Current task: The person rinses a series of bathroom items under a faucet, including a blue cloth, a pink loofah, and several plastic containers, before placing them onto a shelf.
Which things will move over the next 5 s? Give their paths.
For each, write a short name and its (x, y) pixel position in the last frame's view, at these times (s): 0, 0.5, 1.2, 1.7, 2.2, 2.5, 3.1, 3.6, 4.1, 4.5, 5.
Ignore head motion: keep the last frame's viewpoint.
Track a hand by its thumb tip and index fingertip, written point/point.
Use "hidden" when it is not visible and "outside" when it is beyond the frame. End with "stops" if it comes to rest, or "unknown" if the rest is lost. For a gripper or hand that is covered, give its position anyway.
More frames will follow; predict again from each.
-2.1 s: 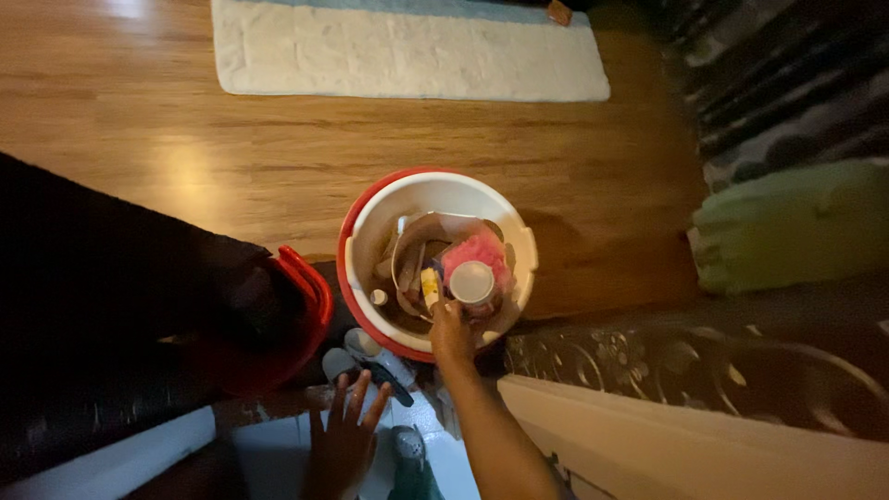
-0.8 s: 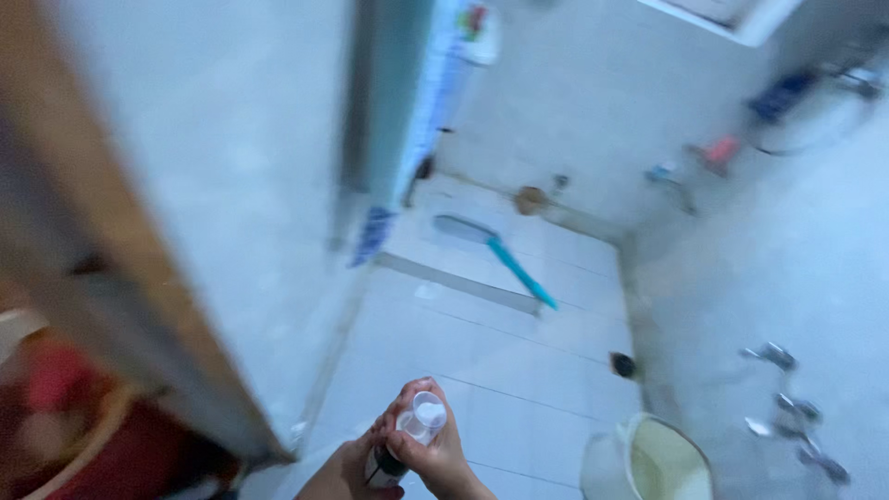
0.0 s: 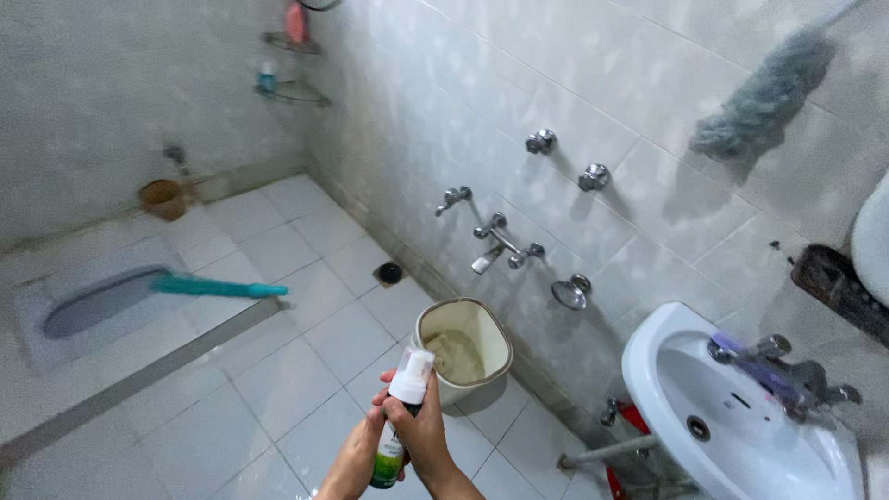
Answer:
green and white pump bottle: (399, 421) (426, 331) (452, 303) (472, 283) (465, 286) (465, 293) (473, 316) (554, 360) outside outside outside
left hand: (372, 408)/(401, 405) (415, 337)/(427, 356) (443, 301)/(449, 317) (467, 292)/(464, 294) (455, 291)/(457, 302) (444, 304)/(454, 312) (452, 327)/(449, 331) (549, 361)/(567, 355) outside outside outside
right hand: (387, 403)/(400, 368) (427, 309)/(430, 311) (471, 286)/(461, 291) (474, 282)/(484, 285) (472, 276)/(477, 280) (470, 284)/(468, 290) (472, 305)/(484, 314) (548, 362)/(573, 378) outside outside outside

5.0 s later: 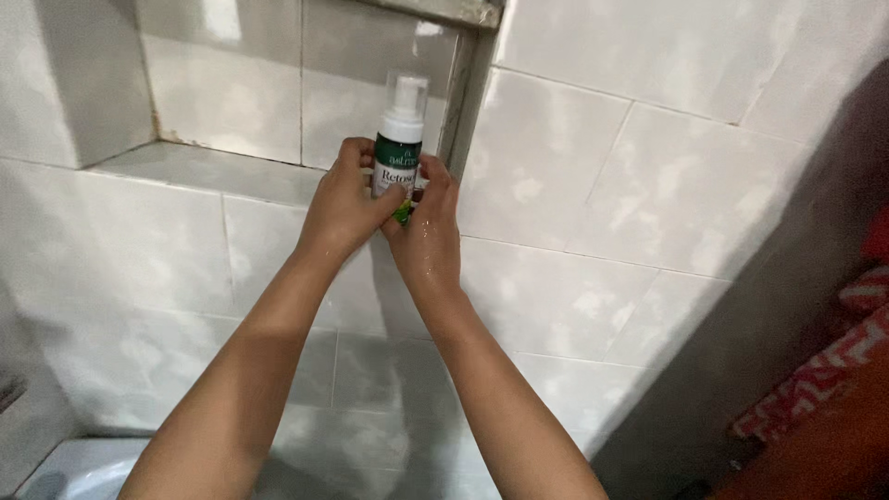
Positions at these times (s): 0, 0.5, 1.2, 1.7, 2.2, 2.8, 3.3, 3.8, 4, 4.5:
green and white pump bottle: (399, 153) (437, 147) (438, 136) hidden hidden hidden hidden hidden hidden hidden
left hand: (403, 191)/(375, 152) (438, 175)/(420, 143) (403, 232)/(402, 205) outside outside outside outside outside outside outside
right hand: (385, 215)/(428, 165) (378, 231)/(389, 221) (406, 286)/(414, 259) outside outside outside outside outside outside outside

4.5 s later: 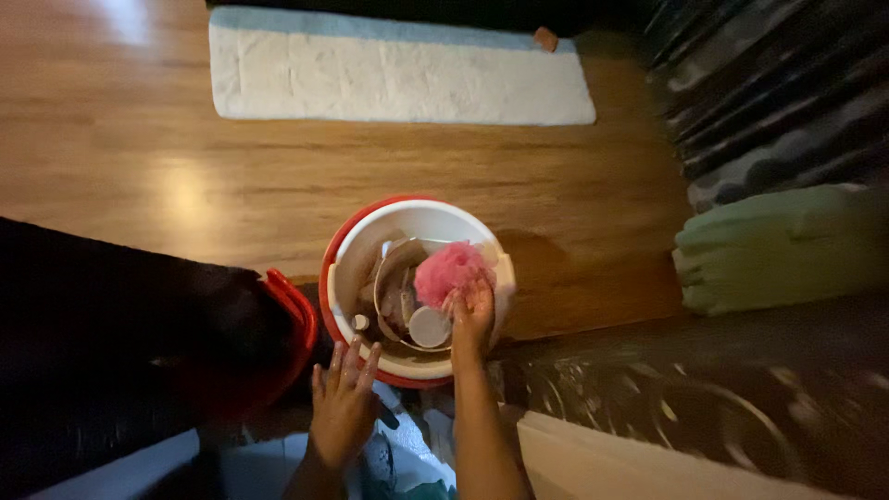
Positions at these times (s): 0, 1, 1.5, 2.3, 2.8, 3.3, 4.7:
pink mesh loofah: (450, 274) outside outside outside outside outside outside
left hand: (373, 397)/(376, 343) outside outside outside outside outside outside
right hand: (456, 294)/(472, 270) outside outside outside outside outside outside

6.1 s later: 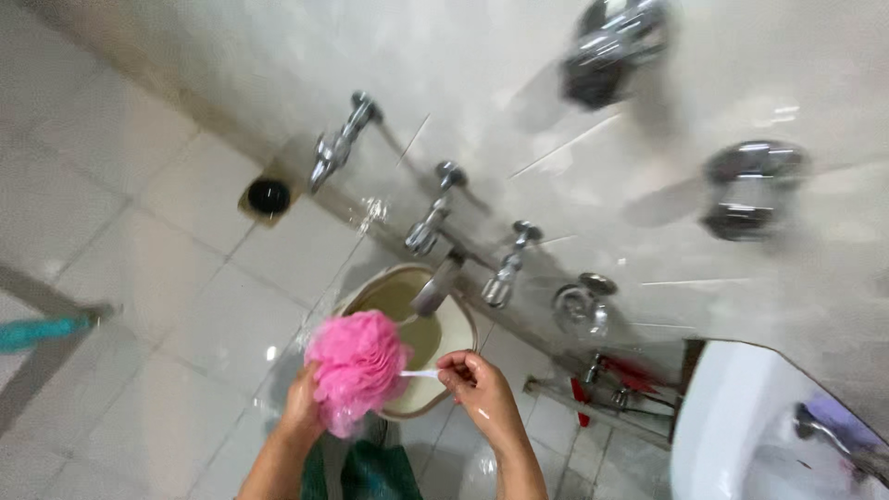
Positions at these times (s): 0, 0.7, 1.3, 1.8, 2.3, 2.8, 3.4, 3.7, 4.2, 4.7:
pink mesh loofah: (357, 368) (575, 454) (720, 494) outside outside outside outside stops
left hand: (317, 355)/(341, 354) (641, 429)/(656, 366) (859, 488)/(847, 465) outside outside outside outside outside outside unknown
right hand: (441, 369)/(438, 368) (672, 385)/(698, 373) outside outside outside outside outside outside outside unknown

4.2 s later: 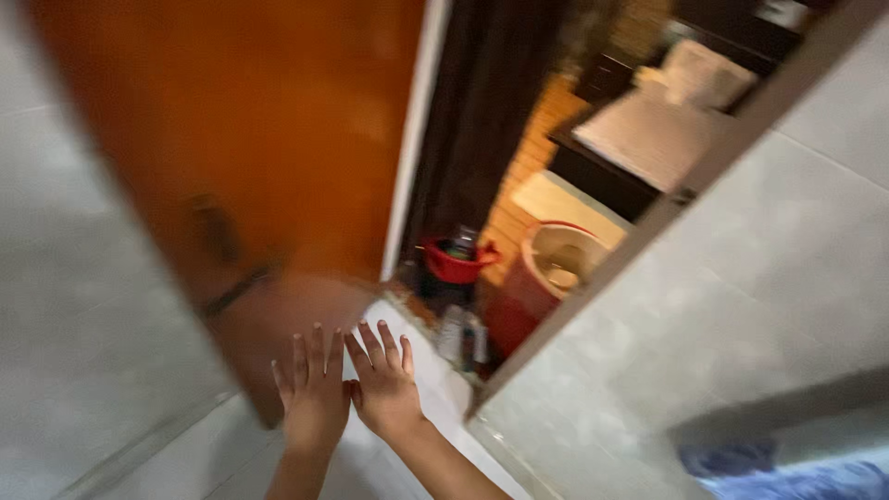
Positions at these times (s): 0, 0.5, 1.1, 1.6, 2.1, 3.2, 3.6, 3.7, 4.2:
plastic jar with red label and white lid: (563, 279) (563, 279) (563, 279) (563, 279) (566, 274) (573, 241) (589, 425) outside outside
left hand: (350, 383)/(335, 330) (460, 292)/(478, 259) (499, 253)/(524, 238) (525, 257)/(544, 243) (522, 259)/(535, 246) (576, 239)/(583, 257) (613, 418)/(612, 451) outside outside
right hand: (350, 387)/(350, 336) (475, 298)/(488, 263) (508, 261)/(527, 242) (542, 269)/(562, 264) (555, 269)/(573, 269) (571, 223)/(605, 235) (598, 410)/(643, 443) outside outside

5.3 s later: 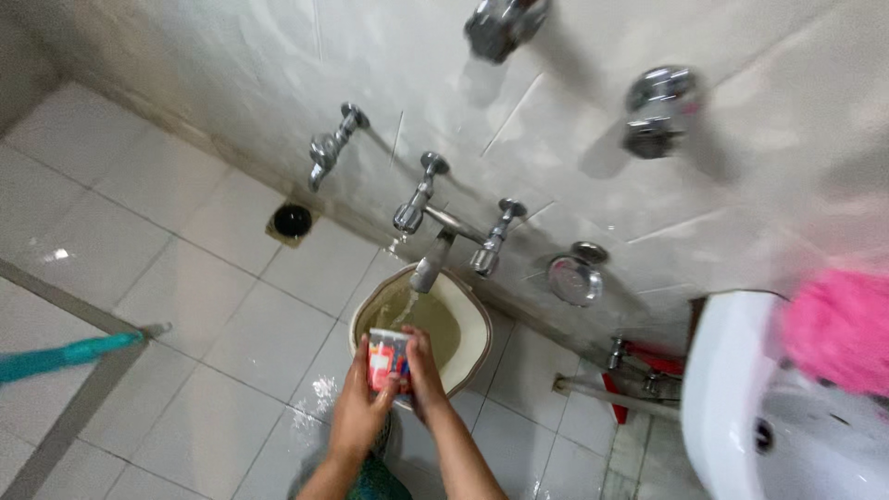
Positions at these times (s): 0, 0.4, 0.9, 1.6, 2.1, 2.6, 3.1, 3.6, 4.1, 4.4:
plastic jar with red label and white lid: (388, 361) (392, 305) (397, 296) (421, 293) (394, 298) (399, 308) (398, 318) (425, 309) (396, 301) (393, 302)
left hand: (387, 373)/(358, 342) (397, 302)/(369, 285) (384, 284)/(381, 272) (421, 299)/(410, 272) (372, 291)/(396, 294) (379, 301)/(394, 299) (382, 301)/(389, 301) (417, 295)/(417, 286) (377, 291)/(403, 300) (370, 310)/(400, 319)
right hand: (414, 341)/(403, 329) (415, 282)/(401, 281) (417, 274)/(410, 277) (435, 286)/(428, 291) (398, 287)/(412, 276) (398, 316)/(406, 301) (408, 287)/(414, 292) (440, 290)/(430, 292) (393, 291)/(404, 281) (405, 273)/(403, 269)

